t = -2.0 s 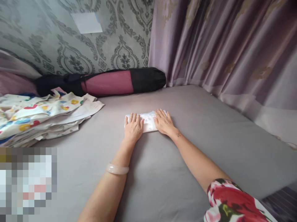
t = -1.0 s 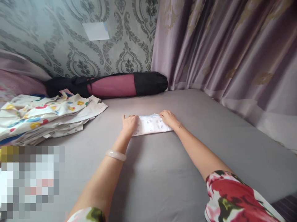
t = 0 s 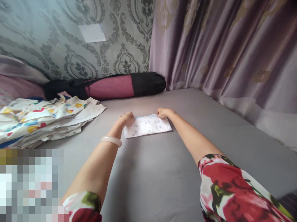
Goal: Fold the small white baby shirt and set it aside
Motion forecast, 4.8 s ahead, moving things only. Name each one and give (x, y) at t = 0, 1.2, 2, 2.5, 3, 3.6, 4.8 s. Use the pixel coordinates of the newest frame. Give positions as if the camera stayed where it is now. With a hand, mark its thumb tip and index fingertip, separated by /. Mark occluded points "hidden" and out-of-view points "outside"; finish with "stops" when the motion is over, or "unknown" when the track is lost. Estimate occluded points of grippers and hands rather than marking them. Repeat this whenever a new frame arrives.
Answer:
small white baby shirt: (148, 126) (147, 122) (149, 118) (149, 127) stops
left hand: (133, 120)/(133, 119) (132, 113)/(132, 112) (131, 118)/(132, 118) (129, 135)/(135, 133) (127, 139)/(136, 137) (142, 124)/(146, 119) (147, 126)/(146, 120)
right hand: (160, 118)/(156, 118) (162, 110)/(160, 109) (166, 115)/(164, 115) (169, 129)/(164, 129) (170, 133)/(164, 134) (153, 125)/(149, 118) (150, 127)/(148, 120)

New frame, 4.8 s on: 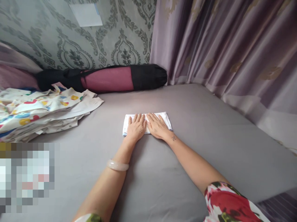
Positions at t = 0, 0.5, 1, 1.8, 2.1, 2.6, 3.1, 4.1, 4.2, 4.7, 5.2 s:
left hand: (146, 122)/(145, 116) (144, 120)/(142, 114) (143, 121)/(139, 115) (140, 120)/(135, 115) (138, 119)/(134, 114) (137, 120)/(132, 115) (132, 118)/(127, 113) (140, 120)/(137, 114) (141, 121)/(137, 115) (141, 120)/(139, 115) (145, 122)/(143, 116)

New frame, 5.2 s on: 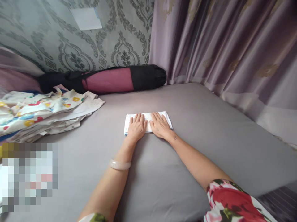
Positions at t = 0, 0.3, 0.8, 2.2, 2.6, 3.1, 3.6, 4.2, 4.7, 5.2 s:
left hand: (146, 122)/(144, 116) (135, 115)/(137, 113) (121, 114)/(124, 114) (115, 114)/(117, 113) (120, 113)/(123, 112) (130, 115)/(134, 115) (134, 117)/(137, 117) (137, 119)/(139, 118) (138, 120)/(141, 119) (140, 121)/(142, 119)
right hand: (151, 121)/(152, 114) (149, 121)/(151, 114) (139, 121)/(142, 114) (125, 124)/(128, 116) (129, 123)/(131, 115) (134, 123)/(136, 116) (143, 121)/(144, 113) (145, 120)/(146, 113) (148, 120)/(150, 113) (151, 119)/(154, 113)

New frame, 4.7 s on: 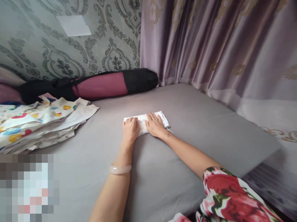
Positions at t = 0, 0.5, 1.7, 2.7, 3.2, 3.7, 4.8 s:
small white baby shirt: (145, 123) (145, 123) (145, 123) (146, 124) (163, 118) (193, 112) (204, 108)
left hand: (137, 122)/(139, 120) (138, 122)/(140, 121) (122, 123)/(121, 125) (131, 124)/(127, 125) (151, 113)/(147, 116) (183, 111)/(179, 114) (175, 115)/(172, 111)
right hand: (146, 121)/(147, 115) (149, 120)/(151, 114) (165, 116)/(165, 119) (160, 118)/(161, 119) (176, 112)/(177, 113) (205, 104)/(203, 105) (207, 106)/(213, 101)

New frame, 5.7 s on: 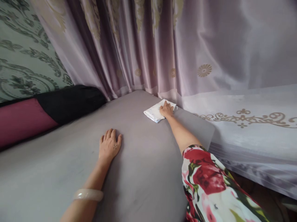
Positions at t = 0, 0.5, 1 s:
right hand: (162, 106)/(165, 102) (157, 106)/(160, 105) (148, 113)/(149, 110)

